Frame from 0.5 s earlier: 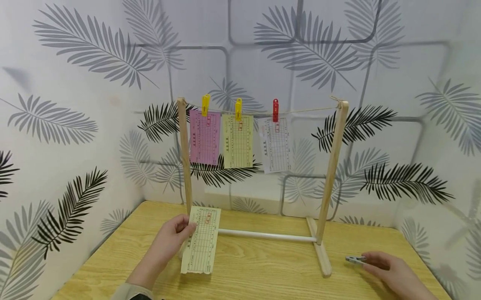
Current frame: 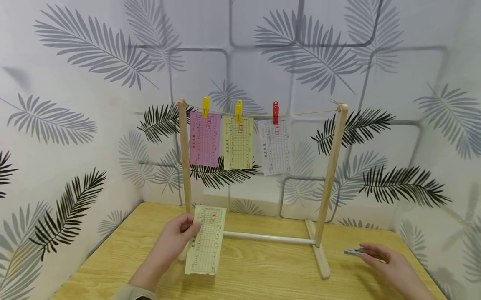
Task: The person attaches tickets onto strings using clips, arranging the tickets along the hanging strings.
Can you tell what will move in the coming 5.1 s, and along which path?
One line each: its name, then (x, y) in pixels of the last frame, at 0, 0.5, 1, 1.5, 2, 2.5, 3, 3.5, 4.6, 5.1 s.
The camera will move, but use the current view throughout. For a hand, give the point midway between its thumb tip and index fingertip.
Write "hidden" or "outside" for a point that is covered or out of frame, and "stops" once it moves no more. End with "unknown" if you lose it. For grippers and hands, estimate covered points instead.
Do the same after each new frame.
pale yellow paper ticket: (206, 240) (220, 234) (235, 222) (251, 211) (270, 197) (284, 186) (295, 173) (306, 164) (310, 151) (313, 149)
gray clothespin clip: (355, 252) (357, 238) (359, 217) (360, 188) (355, 156) (346, 126) (332, 106) (324, 98) (318, 101) (319, 103)
left hand: (205, 218) (217, 213) (230, 205) (244, 195) (261, 181) (275, 171) (284, 159) (294, 150) (297, 139) (299, 138)
right hand: (351, 239) (353, 224) (354, 207) (354, 181) (350, 153) (340, 124) (327, 104) (319, 95) (313, 97) (314, 98)

